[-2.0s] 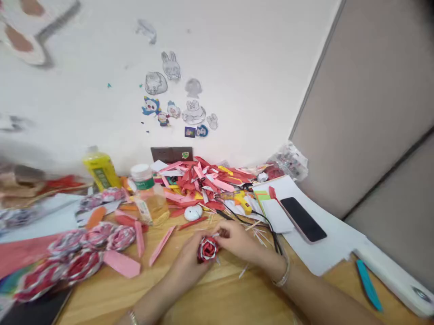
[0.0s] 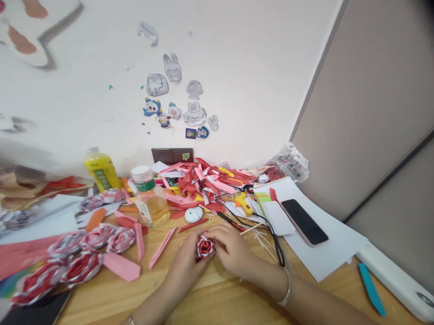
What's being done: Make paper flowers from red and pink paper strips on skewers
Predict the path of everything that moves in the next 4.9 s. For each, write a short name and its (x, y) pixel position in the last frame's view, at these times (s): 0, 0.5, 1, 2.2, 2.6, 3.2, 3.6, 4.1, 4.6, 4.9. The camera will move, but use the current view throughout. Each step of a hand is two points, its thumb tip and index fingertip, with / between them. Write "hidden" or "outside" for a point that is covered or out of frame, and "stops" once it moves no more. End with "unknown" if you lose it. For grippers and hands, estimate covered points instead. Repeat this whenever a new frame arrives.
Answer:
red and white paper rose: (205, 247) (205, 247) (209, 253) (208, 252) (209, 254) (211, 259) (210, 257) (209, 255) (208, 252) (208, 251)
left hand: (210, 249)/(210, 232) (212, 257)/(209, 231) (215, 263)/(214, 235) (211, 256)/(211, 237) (212, 262)/(215, 239) (213, 261)/(216, 247) (212, 259)/(216, 246) (210, 256)/(213, 241) stops
right hand: (217, 244)/(201, 239) (211, 235)/(212, 230) (209, 238)/(209, 234) (211, 237)/(212, 236) (213, 240)/(213, 238) (213, 242)/(213, 242) (213, 241)/(211, 243) (214, 241)/(208, 239) stops

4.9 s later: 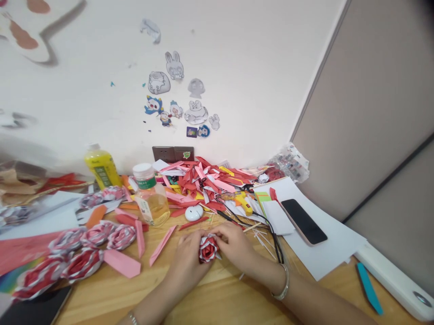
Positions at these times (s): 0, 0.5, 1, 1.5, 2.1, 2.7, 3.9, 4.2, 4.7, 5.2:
red and white paper rose: (208, 249) (207, 251) (206, 251) (201, 242) (207, 253) (206, 252) (206, 250) (206, 249) (201, 247) (205, 246)
left hand: (208, 254)/(211, 240) (210, 253)/(212, 241) (210, 252)/(210, 241) (210, 246)/(203, 232) (214, 262)/(212, 231) (213, 255)/(214, 240) (214, 252)/(212, 236) (214, 252)/(211, 236) (210, 247)/(208, 235) (212, 257)/(208, 231)
right hand: (215, 238)/(207, 237) (217, 239)/(204, 241) (215, 243)/(202, 244) (213, 232)/(210, 229) (209, 236)/(210, 230) (212, 237)/(214, 236) (213, 238)/(206, 231) (214, 237)/(204, 233) (215, 238)/(205, 234) (210, 232)/(210, 231)

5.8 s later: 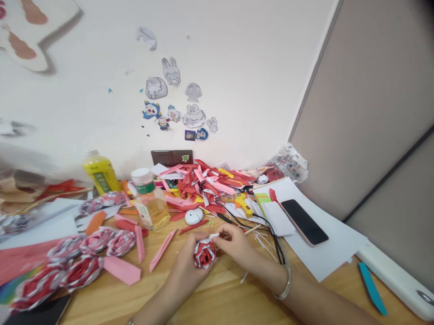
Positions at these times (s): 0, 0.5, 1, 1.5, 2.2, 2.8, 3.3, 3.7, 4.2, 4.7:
red and white paper rose: (205, 254) (205, 256) (206, 256) (206, 257) (208, 260) (207, 258) (207, 257) (206, 257) (200, 252) (197, 248)
left hand: (213, 257)/(208, 240) (214, 260)/(215, 243) (214, 260)/(215, 243) (214, 258)/(215, 246) (210, 261)/(215, 246) (209, 258)/(213, 243) (210, 258)/(215, 240) (208, 257)/(213, 242) (207, 251)/(206, 238) (212, 249)/(208, 238)
right hand: (212, 239)/(215, 241) (213, 243)/(213, 244) (215, 243)/(214, 245) (213, 243)/(212, 246) (216, 244)/(211, 247) (216, 244)/(211, 248) (216, 244)/(211, 242) (214, 246)/(208, 246) (215, 246)/(201, 244) (208, 251)/(202, 241)

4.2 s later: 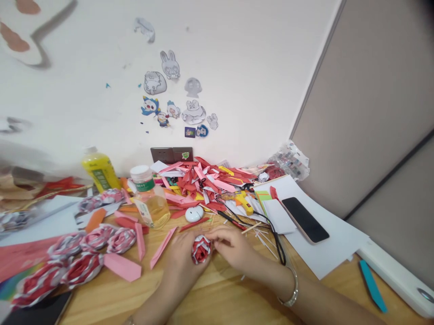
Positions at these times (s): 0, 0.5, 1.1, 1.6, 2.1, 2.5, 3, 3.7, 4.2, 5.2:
red and white paper rose: (201, 249) (198, 246) (201, 248) (202, 246) (201, 246) (202, 249) (202, 250) (196, 241) (189, 235) (205, 252)
wooden skewer: (248, 229) (248, 229) (248, 229) (248, 229) (248, 229) (248, 229) (248, 229) (236, 237) (240, 229) (250, 238)
left hand: (207, 248)/(206, 236) (213, 247)/(209, 235) (217, 255)/(207, 233) (215, 255)/(205, 226) (213, 248)/(209, 232) (212, 252)/(209, 236) (213, 252)/(212, 240) (207, 242)/(200, 228) (200, 234)/(191, 222) (215, 253)/(210, 234)
right hand: (216, 244)/(201, 242) (209, 249)/(202, 239) (209, 247)/(205, 240) (208, 245)/(206, 239) (212, 242)/(206, 236) (211, 247)/(207, 242) (210, 247)/(207, 247) (216, 249)/(215, 248) (224, 224)/(218, 223) (214, 238)/(216, 243)

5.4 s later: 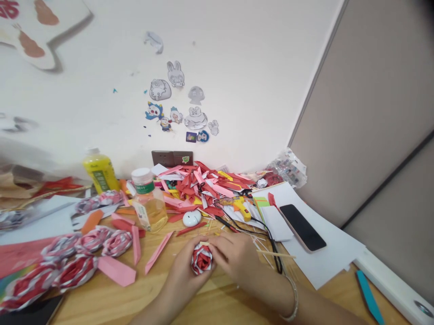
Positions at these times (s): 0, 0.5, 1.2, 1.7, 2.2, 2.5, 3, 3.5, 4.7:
wooden skewer: (248, 250) (248, 251) (245, 249) (244, 249) (242, 249) (241, 250) (240, 244) (242, 248) (240, 249)

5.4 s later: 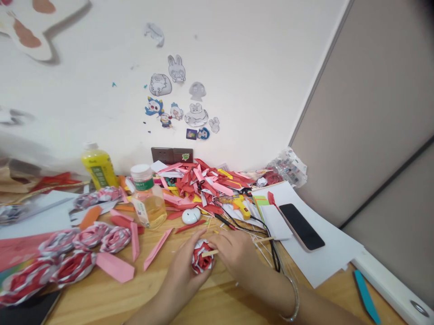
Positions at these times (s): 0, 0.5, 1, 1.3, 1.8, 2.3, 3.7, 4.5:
red and white paper rose: (203, 256) (200, 252) (196, 244) (195, 241) (200, 251) (202, 251) (202, 254) (202, 255)
wooden skewer: (239, 246) (244, 236) (241, 242) (240, 243) (242, 240) (244, 240) (249, 252) (248, 254)
left hand: (207, 258)/(205, 231) (210, 255)/(202, 237) (208, 248)/(196, 229) (208, 246)/(196, 225) (210, 253)/(205, 235) (209, 254)/(204, 236) (209, 258)/(206, 237) (209, 260)/(205, 238)
right hand: (210, 244)/(210, 246) (218, 235)/(206, 233) (211, 241)/(202, 235) (208, 244)/(202, 236) (210, 243)/(205, 243) (211, 240)/(206, 242) (212, 247)/(207, 245) (212, 244)/(212, 250)

